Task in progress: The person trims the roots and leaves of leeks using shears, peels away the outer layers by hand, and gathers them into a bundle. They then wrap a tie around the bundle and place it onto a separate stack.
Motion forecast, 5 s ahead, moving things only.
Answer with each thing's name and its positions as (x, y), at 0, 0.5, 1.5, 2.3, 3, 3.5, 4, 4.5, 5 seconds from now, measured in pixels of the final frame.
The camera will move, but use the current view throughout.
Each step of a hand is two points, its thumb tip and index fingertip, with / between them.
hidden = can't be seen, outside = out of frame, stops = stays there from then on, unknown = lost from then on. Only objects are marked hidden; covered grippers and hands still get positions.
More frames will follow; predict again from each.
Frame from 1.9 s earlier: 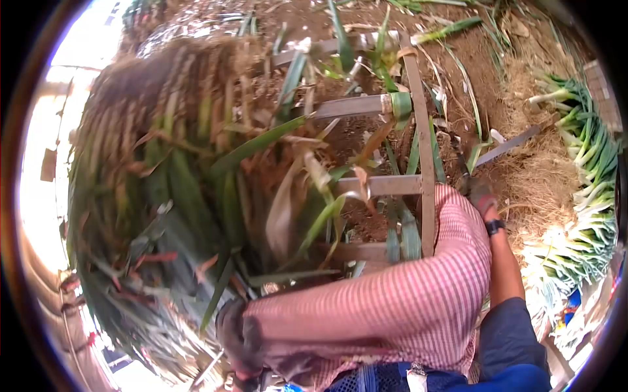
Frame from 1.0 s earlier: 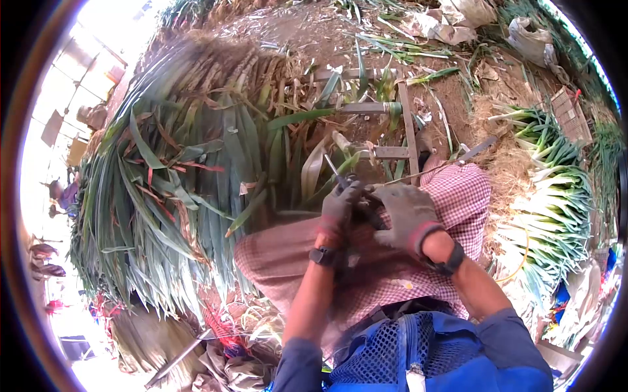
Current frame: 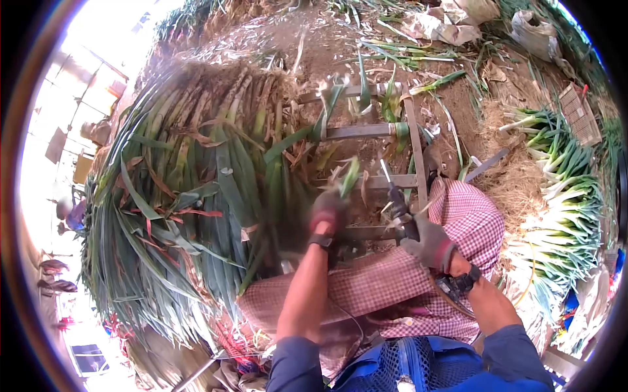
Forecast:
black hand tool with metal tip and hose: (398, 204) (388, 204) (370, 214) (317, 180) (341, 204) (350, 196) (315, 179) (315, 166) (322, 192)
leek with frayed white end: (345, 184) (359, 183) (344, 173) (344, 173) (344, 173) (431, 197) (420, 185) stops
slender leek: hidden hidden (319, 213) (294, 175) (313, 185) (384, 183) (380, 172) stops
left hand: (345, 191)/(338, 191) (312, 197)/(283, 180) (340, 240)/(334, 238) (322, 200)/(308, 199) (336, 214)/(328, 210) (344, 209)/(342, 204) (303, 191)/(299, 192) stops
right hand: (402, 241)/(411, 227) (391, 226)/(395, 209) (381, 244)/(385, 227) (330, 192)/(330, 179) (361, 223)/(358, 202) (368, 230)/(372, 209) (329, 198)/(333, 177) (327, 186)/(330, 169) (336, 210)/(338, 188)

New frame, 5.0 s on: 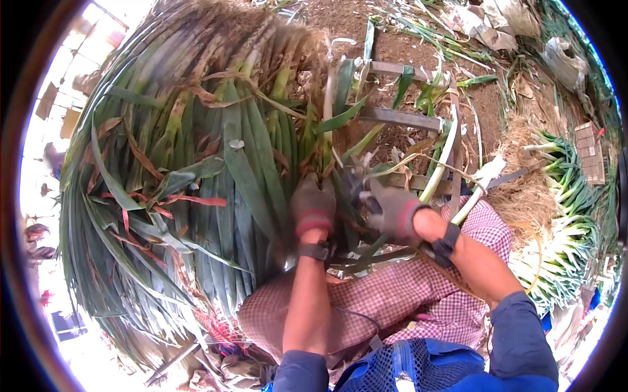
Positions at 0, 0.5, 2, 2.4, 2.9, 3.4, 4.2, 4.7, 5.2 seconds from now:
black hand tool with metal tip and hose: (357, 188) (352, 137) (424, 213) (383, 209) (382, 199) (348, 138) (382, 219) (363, 208) (377, 220)
thick leek with white stalk: (327, 155) (329, 138) (409, 200) (439, 184) stops
thin leek: (309, 135) (309, 135) (309, 135) (311, 138) (331, 156) (330, 151) (364, 174) (404, 183) (404, 183)
left hand: (331, 177)/(323, 179) (342, 160)/(321, 157) (374, 215)/(365, 202) (325, 178)/(309, 169) (337, 174)/(323, 172) (340, 167)/(321, 166) (373, 218)/(362, 216) (325, 200)/(301, 186) (303, 219)/(285, 210)
right hand: (373, 214)/(375, 185) (368, 164)/(370, 147) (428, 259)/(434, 224) (399, 246)/(404, 210) (392, 238)/(397, 199) (360, 158)/(365, 140) (402, 258)/(401, 214) (379, 242)/(383, 202) (391, 256)/(395, 223)

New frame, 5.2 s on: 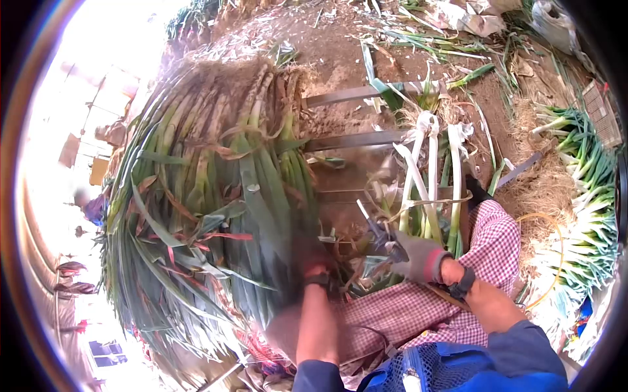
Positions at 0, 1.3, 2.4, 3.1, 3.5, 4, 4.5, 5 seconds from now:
black hand tool with metal tip and hose: (381, 235) (371, 167) (404, 206) (410, 202) (401, 230) (398, 241) (400, 182) (398, 227)
long leek with pale green neck: (289, 147) (346, 187) (377, 208) (398, 241) (384, 223) (384, 223) (384, 223) (390, 210)
left hand: (324, 242)/(307, 236) (343, 212)/(325, 200) (376, 252)/(370, 240) (399, 272)/(394, 260) (371, 238)/(364, 232) (367, 234)/(358, 230) (378, 223)/(370, 217) (385, 225)/(372, 225)
right hand: (396, 266)/(399, 236) (375, 191)/(387, 170) (407, 230)/(415, 201) (411, 226)/(420, 199) (408, 261)/(422, 240) (406, 276)/(419, 257) (404, 214)/(417, 200) (405, 263)/(415, 241)

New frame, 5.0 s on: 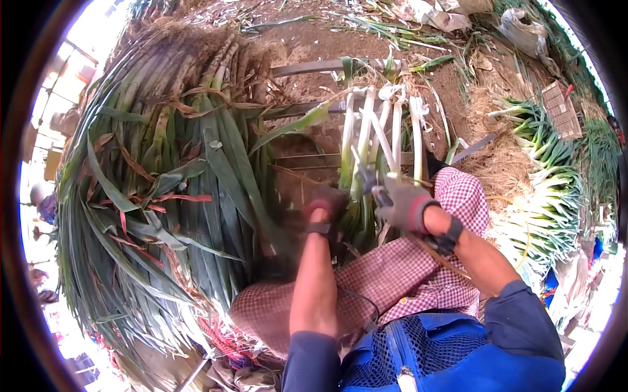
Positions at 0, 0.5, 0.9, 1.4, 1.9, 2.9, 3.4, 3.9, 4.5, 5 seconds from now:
black hand tool with metal tip and hose: (371, 182) (372, 150) (352, 188) (334, 198) (353, 200) (334, 201) (320, 175) (301, 185) (307, 156) (317, 152)
long leek with pale green neck: (359, 169) (364, 180) (379, 166) (379, 166) (379, 166) (379, 166) (379, 166) (379, 166) (379, 166) hidden
small leek: (345, 171) (372, 158) stops
leek with yellowish stalk: hidden hidden hidden hidden (239, 143) (244, 136) (246, 131) (271, 150) (291, 170) (295, 171)
leek with curved stalk: hidden hidden hidden hidden (261, 137) (262, 129) (265, 115) stops
left hand: (351, 189)/(336, 190) (353, 191)/(346, 190) (317, 200)/(303, 195) (253, 178)/(246, 172) (240, 217)/(206, 210) (309, 275)/(308, 279) (257, 169)/(240, 166) (278, 179)/(266, 175) (305, 194)/(291, 191) (305, 196)/(290, 193)
right hand: (381, 217)/(388, 197) (377, 178)/(386, 162) (366, 217)/(373, 186) (351, 230)/(352, 190) (369, 230)/(369, 202) (363, 237)/(358, 198) (343, 221)/(337, 185) (326, 216)/(320, 185) (317, 181)/(324, 164) (325, 178)/(332, 165)

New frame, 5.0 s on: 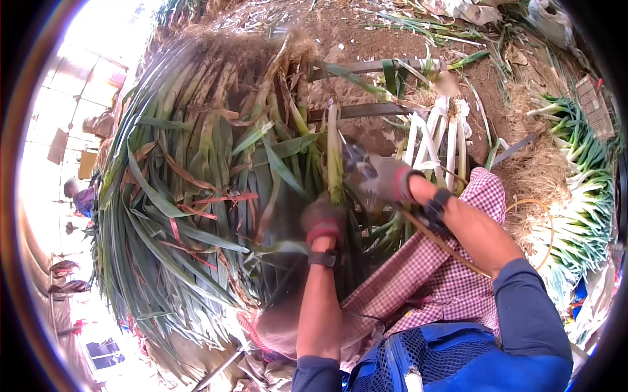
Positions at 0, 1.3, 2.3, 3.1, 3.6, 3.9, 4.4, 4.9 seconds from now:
black hand tool with metal tip and hose: (356, 160) (360, 158) (388, 175) (394, 195) (397, 197) (396, 191) (386, 201) (337, 140)
leek with yellowish stalk: (336, 176) (349, 186) (410, 182) stops
leek with curved stalk: (302, 129) (302, 129) (312, 137) (306, 127) (309, 128) (307, 125) (337, 162) (338, 168)
left hand: (345, 201)/(331, 198) (355, 204)/(347, 205) (337, 161)/(321, 157) (325, 148)/(307, 145) (332, 158)/(309, 154) (324, 153)/(307, 150) (355, 184)/(332, 180) (361, 189)/(344, 190)
right hand: (364, 186)/(371, 171) (371, 181)/(376, 163) (405, 209)/(409, 186) (413, 220)/(415, 195) (417, 223)/(419, 196) (415, 220)/(416, 194) (407, 230)/(405, 201) (355, 159)/(359, 146)

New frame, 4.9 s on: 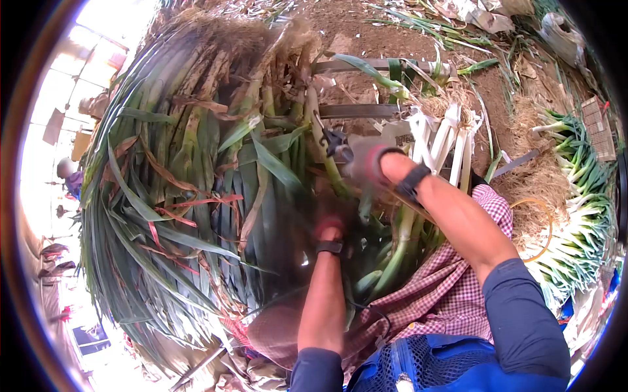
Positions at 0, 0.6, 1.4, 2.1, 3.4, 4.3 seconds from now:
black hand tool with metal tip and hose: (335, 143) (381, 224) (334, 134) (403, 160) (386, 199) (367, 142)
leek with curved stalk: (334, 174) (335, 181) (334, 177) (392, 189) (413, 154) (413, 154)
leek with broad dark leaves: hidden (291, 143) (291, 143) (291, 143) (352, 163) (343, 149)
left hand: (356, 197)/(338, 196) (350, 189)/(341, 187) (355, 189)/(343, 190) (371, 189)/(363, 180) (355, 223)/(349, 219) (336, 176)/(330, 170)
right hand: (353, 166)/(358, 151) (398, 247)/(399, 217) (346, 156)/(355, 150) (402, 196)/(415, 177) (397, 235)/(403, 210) (374, 170)/(381, 154)

